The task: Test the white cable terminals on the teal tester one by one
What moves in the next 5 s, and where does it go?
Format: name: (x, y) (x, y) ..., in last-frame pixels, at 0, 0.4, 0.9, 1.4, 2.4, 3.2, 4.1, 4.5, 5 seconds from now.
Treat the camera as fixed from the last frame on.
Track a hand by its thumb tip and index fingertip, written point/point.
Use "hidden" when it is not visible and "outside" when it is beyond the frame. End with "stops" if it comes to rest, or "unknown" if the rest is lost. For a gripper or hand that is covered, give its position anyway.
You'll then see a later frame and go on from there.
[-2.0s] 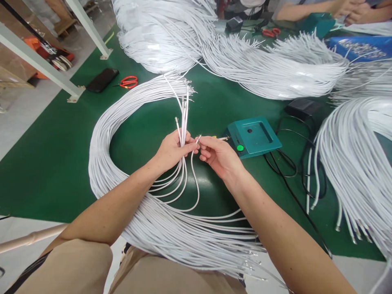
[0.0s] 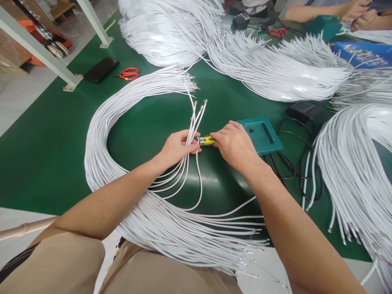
white cable: (198, 165) (198, 165) (192, 164) (196, 194) hidden hidden hidden hidden hidden
left hand: (201, 146)/(200, 136) (200, 148)/(200, 138) (197, 144)/(195, 134) (199, 139)/(201, 137) (199, 150)/(185, 140) (201, 143)/(195, 135) (200, 146)/(202, 135) (200, 148)/(198, 136) (203, 149)/(198, 138)
right hand: (217, 141)/(212, 140) (216, 140)/(212, 137) (220, 138)/(214, 128) (196, 189)/(205, 196) (191, 137)/(196, 141) (201, 134)/(200, 135) (203, 138)/(201, 147) (217, 141)/(213, 139) (222, 138)/(217, 141)

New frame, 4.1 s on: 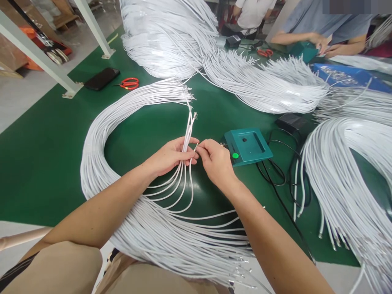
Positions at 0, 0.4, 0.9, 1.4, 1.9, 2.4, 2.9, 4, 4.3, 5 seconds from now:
white cable: (190, 170) (191, 173) (193, 173) (192, 172) (200, 182) hidden hidden hidden hidden hidden
white cable: hidden hidden hidden hidden hidden (196, 158) (194, 161) (192, 164) (193, 167) (192, 168)
left hand: (196, 154)/(198, 143) (196, 155)/(194, 144) (199, 157)/(195, 146) (197, 157)/(194, 146) (196, 149)/(195, 147) (193, 145)/(192, 145) (199, 159)/(185, 151) (196, 147)/(184, 144) (196, 149)/(185, 146) (196, 149)/(200, 137)
right hand: (199, 147)/(197, 155) (212, 148)/(209, 147) (216, 146)/(212, 148) (226, 137)/(230, 124) (189, 199)/(189, 201) (195, 152)/(199, 161) (200, 136)/(200, 135) (196, 137)/(195, 142) (192, 138)/(192, 140) (200, 136)/(196, 141)

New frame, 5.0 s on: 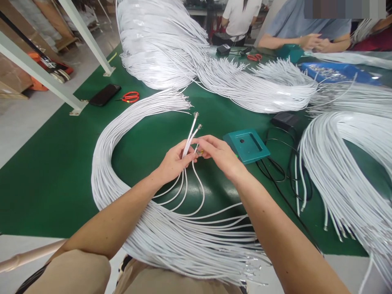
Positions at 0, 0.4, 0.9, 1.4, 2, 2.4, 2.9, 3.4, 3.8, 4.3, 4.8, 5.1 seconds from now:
left hand: (198, 154)/(200, 142) (198, 157)/(197, 147) (198, 160)/(196, 149) (199, 161)/(197, 151) (199, 158)/(196, 150) (195, 148)/(198, 151) (198, 152)/(201, 147) (198, 156)/(194, 150) (198, 154)/(194, 152) (198, 154)/(196, 155) (195, 157)/(197, 145) (195, 157)/(199, 145)
right hand: (200, 141)/(197, 146) (202, 150)/(201, 151) (212, 153)/(209, 151) (212, 150)/(207, 147) (196, 180)/(196, 181) (195, 201)/(201, 209) (193, 144)/(195, 150) (190, 145)/(197, 149) (195, 146)/(196, 150) (197, 149)/(194, 146) (197, 150)/(196, 149) (197, 151)/(199, 154)

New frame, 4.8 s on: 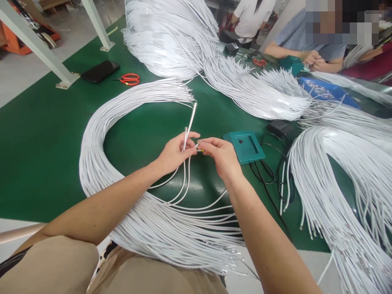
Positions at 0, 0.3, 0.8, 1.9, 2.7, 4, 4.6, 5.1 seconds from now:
white cable: (189, 167) (189, 167) (191, 169) (192, 171) (229, 187) hidden hidden hidden
left hand: (197, 151)/(199, 139) (196, 151)/(201, 140) (196, 150)/(198, 142) (197, 156)/(194, 147) (200, 154)/(202, 149) (200, 152)/(189, 149) (199, 152)/(205, 140) (198, 153)/(201, 143)
right hand: (200, 143)/(199, 143) (200, 145)/(201, 148) (201, 146)/(199, 151) (224, 139)/(226, 128) (187, 170)/(192, 180) (200, 145)/(196, 138) (202, 149)/(206, 153) (201, 146)/(200, 154)

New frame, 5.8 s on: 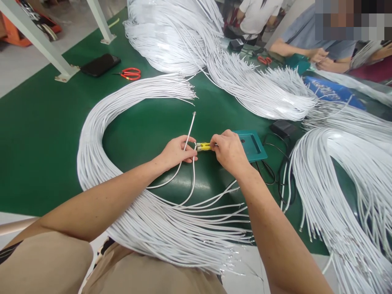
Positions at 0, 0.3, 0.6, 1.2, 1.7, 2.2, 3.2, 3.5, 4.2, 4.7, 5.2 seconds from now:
white cable: (194, 168) (194, 169) (193, 169) (233, 194) hidden hidden hidden hidden hidden hidden hidden
white cable: (185, 149) (186, 149) (186, 150) (192, 149) (194, 162) (192, 162) (191, 164) (193, 166) (194, 168) (194, 168) (197, 169)
left hand: (198, 154)/(196, 144) (200, 155)/(196, 145) (199, 154)/(196, 145) (201, 144)/(203, 150) (200, 147)/(201, 137) (198, 146)/(197, 131) (197, 148)/(202, 137) (198, 150)/(200, 139) (198, 154)/(197, 145) (198, 155)/(195, 146) (202, 155)/(201, 146)
right hand: (217, 146)/(211, 149) (215, 144)/(212, 144) (226, 138)/(230, 126) (189, 194)/(195, 198) (196, 139)/(199, 144) (198, 137)/(198, 141) (202, 136)/(200, 140) (203, 144)/(201, 149) (214, 145)/(211, 147) (225, 139)/(228, 126) (254, 164)/(247, 169)

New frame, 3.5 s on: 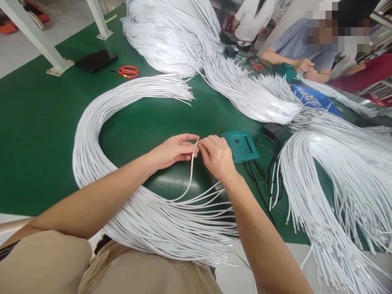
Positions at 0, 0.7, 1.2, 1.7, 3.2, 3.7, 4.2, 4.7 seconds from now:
white cable: (192, 164) (192, 166) (192, 166) (195, 167) (213, 212) (213, 212) (213, 212) hidden
white cable: hidden hidden hidden hidden hidden (233, 236) (254, 254) (230, 234)
left hand: (198, 148)/(199, 139) (196, 153)/(195, 144) (196, 154)/(194, 146) (201, 153)/(199, 145) (100, 158)/(89, 134) (222, 252)/(225, 240) (223, 244)/(229, 234) (240, 219)/(243, 185)
right hand: (202, 143)/(200, 148) (212, 144)/(209, 146) (222, 139)/(225, 127) (248, 162)/(242, 168) (317, 272)/(291, 260) (246, 240)/(243, 242) (270, 258)/(265, 256) (274, 203)/(253, 202)

